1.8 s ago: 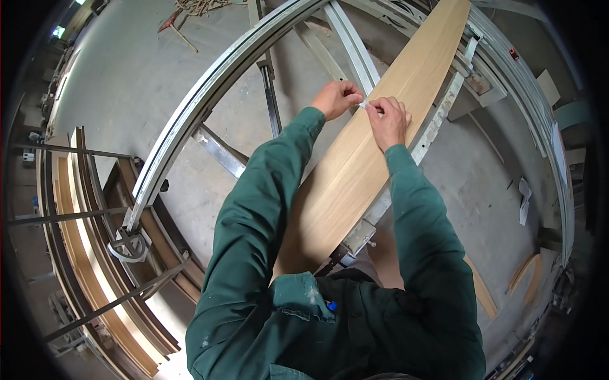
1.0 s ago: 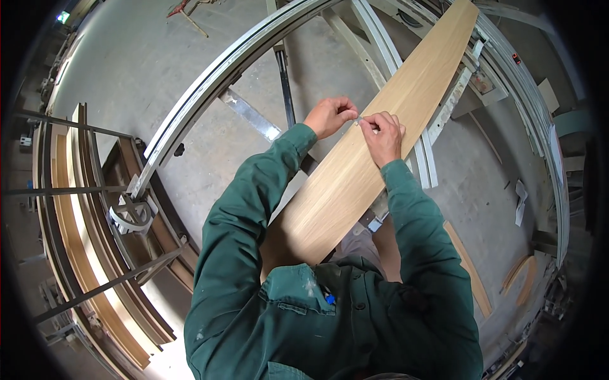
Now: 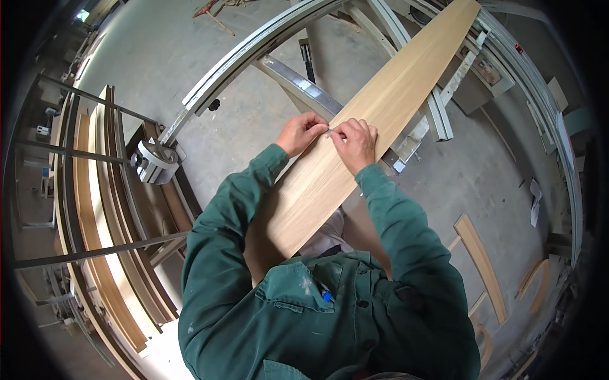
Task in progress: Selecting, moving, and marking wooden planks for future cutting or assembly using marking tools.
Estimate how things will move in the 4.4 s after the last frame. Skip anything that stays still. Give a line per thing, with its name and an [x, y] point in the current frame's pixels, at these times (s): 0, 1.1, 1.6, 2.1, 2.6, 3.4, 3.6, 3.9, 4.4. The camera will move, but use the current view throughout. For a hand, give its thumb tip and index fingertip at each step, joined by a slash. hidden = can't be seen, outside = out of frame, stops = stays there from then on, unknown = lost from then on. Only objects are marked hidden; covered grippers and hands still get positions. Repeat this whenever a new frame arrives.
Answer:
small metal blade: [329, 132] [312, 149] [270, 203] [236, 244] [227, 254] [214, 269] [215, 272] [213, 270] [212, 268]
left hand: [326, 126]/[325, 126] [309, 145]/[308, 145] [267, 199]/[269, 197] [233, 241]/[234, 239] [223, 252]/[225, 248] [210, 268]/[212, 266] stops
right hand: [334, 134]/[340, 135] [314, 153]/[321, 155] [273, 208]/[277, 210] [238, 248]/[241, 251] [230, 258]/[232, 260] [217, 273]/[218, 273] [218, 274]/[220, 273] [216, 273]/[218, 271] [215, 271]/[215, 268]

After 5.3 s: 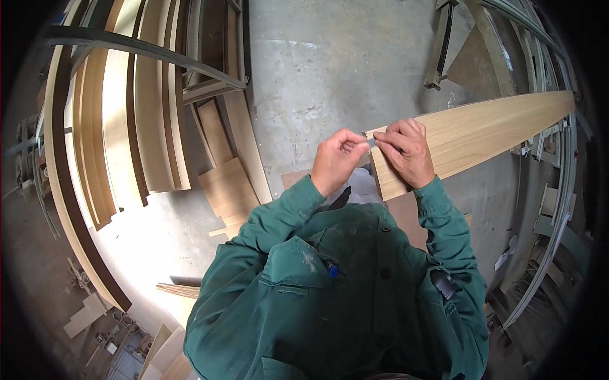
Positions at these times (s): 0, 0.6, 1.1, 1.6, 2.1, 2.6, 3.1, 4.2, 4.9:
small metal blade: [372, 142] [372, 143] [378, 170] [381, 191] [414, 185] [396, 190] [387, 191] [383, 193] [353, 222]
left hand: [366, 145]/[362, 142] [367, 146]/[362, 143] [372, 174]/[367, 171] [376, 195]/[372, 191] [412, 184]/[411, 178] [397, 189]/[400, 185] [385, 190]/[388, 185] [381, 191]/[384, 187] [360, 189]/[384, 191]
right hand: [380, 143]/[380, 136] [380, 144]/[381, 140] [385, 172]/[387, 168] [389, 190]/[392, 188] [416, 188]/[417, 189] [395, 193]/[398, 196] [384, 196]/[386, 199] [379, 195]/[379, 199] [355, 222]/[356, 223]

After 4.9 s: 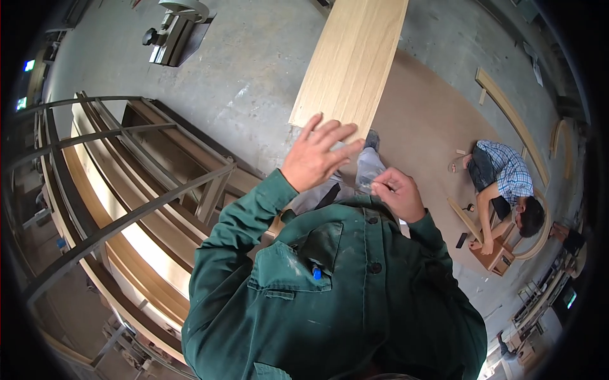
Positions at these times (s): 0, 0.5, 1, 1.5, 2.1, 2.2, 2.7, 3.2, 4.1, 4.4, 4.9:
small metal blade: [373, 186] [392, 147] [337, 103] [343, 100] [345, 97] [346, 97] [324, 110] [308, 115] [307, 116] [306, 116] [320, 90]
left hand: [344, 160]/[360, 142] [303, 129]/[291, 108] [301, 128]/[295, 114] [305, 126]/[302, 114] [304, 121]/[305, 110] [303, 120]/[305, 110] [304, 118]/[304, 110] [309, 118]/[308, 109] [312, 115]/[312, 108] [310, 115]/[311, 108] [310, 115]/[307, 108]
right hand: [375, 185]/[377, 184] [397, 154]/[399, 153] [346, 109]/[351, 106] [349, 106]/[355, 104] [352, 105]/[356, 102] [353, 104]/[356, 101] [336, 112]/[338, 110] [320, 118]/[318, 114] [317, 119]/[314, 116] [313, 116]/[312, 114] [328, 95]/[329, 93]

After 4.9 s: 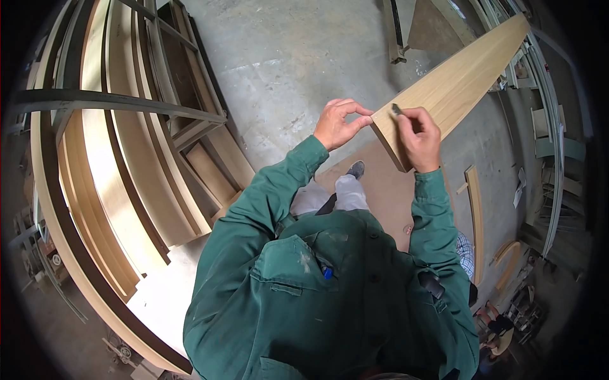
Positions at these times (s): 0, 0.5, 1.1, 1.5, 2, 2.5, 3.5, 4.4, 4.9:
small metal blade: [396, 109] [403, 112] [401, 112] [403, 114] [401, 113] [370, 129] [370, 125] [428, 144] [457, 167]
left hand: [369, 121]/[369, 114] [371, 123]/[368, 119] [369, 125]/[367, 119] [387, 168]/[373, 126] [382, 158]/[362, 120] [362, 130]/[362, 123] [361, 118]/[365, 115] [363, 115]/[368, 99] [425, 112]/[430, 83]
right hand: [399, 117]/[401, 116] [406, 120]/[407, 116] [404, 119]/[406, 117] [405, 121]/[408, 118] [404, 121]/[407, 119] [372, 135]/[376, 136] [373, 132]/[378, 134] [428, 152]/[434, 154] [458, 172]/[458, 174]

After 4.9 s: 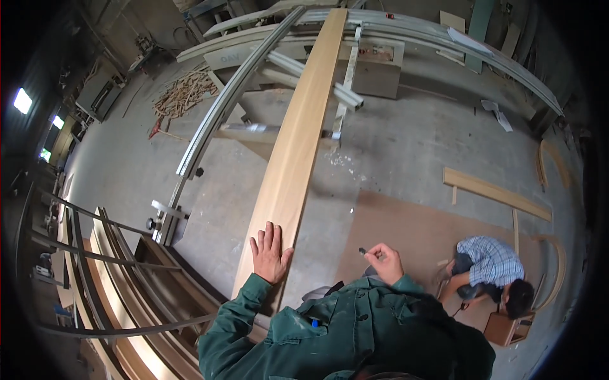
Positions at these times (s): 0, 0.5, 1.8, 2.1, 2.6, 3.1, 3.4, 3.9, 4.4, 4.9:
small metal blade: [364, 252] [404, 176] [367, 35] [351, 23] [335, 18] [332, 18] [331, 20] [326, 27] [321, 37] [319, 37]
left hand: [291, 250]/[275, 227] [311, 145]/[298, 130] [330, 53]/[315, 49] [332, 46]/[318, 43] [333, 47]/[319, 45] [333, 47]/[319, 46] [333, 46]/[319, 45] [332, 43]/[319, 40] [331, 45]/[319, 42] [306, 88]/[293, 89]
right hand: [367, 255]/[371, 254] [407, 179]/[407, 176] [369, 36]/[369, 36] [352, 24]/[352, 25] [335, 18]/[337, 19] [334, 18]/[335, 18] [332, 20]/[334, 21] [328, 26]/[329, 27] [324, 36]/[325, 36] [321, 36]/[322, 36]

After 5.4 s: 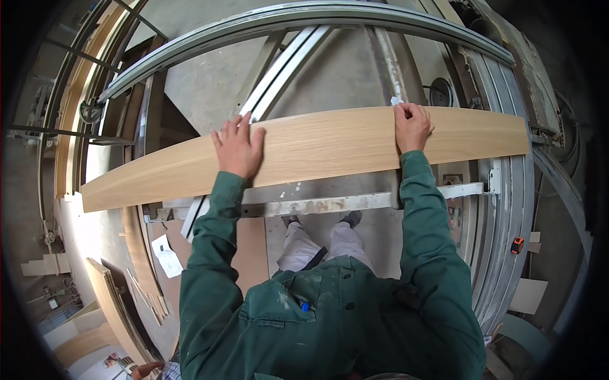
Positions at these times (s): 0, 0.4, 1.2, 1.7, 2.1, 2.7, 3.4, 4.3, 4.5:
small metal blade: [395, 102] [316, 109] [287, 109] [260, 116] [326, 105] [230, 134] [279, 121] [235, 128] [188, 155]
left hand: [260, 131]/[246, 113] [270, 141]/[249, 113] [184, 153]/[166, 139] [183, 154]/[165, 139] [179, 157]/[162, 141] [176, 171]/[169, 146] [170, 171]/[165, 147] stops
right hand: [397, 106]/[399, 108] [317, 114]/[320, 116] [288, 114]/[293, 116] [270, 118]/[275, 120] [329, 111]/[333, 113] [234, 140]/[238, 141] [278, 127]/[285, 128] [231, 135]/[234, 136] [198, 160]/[199, 159]

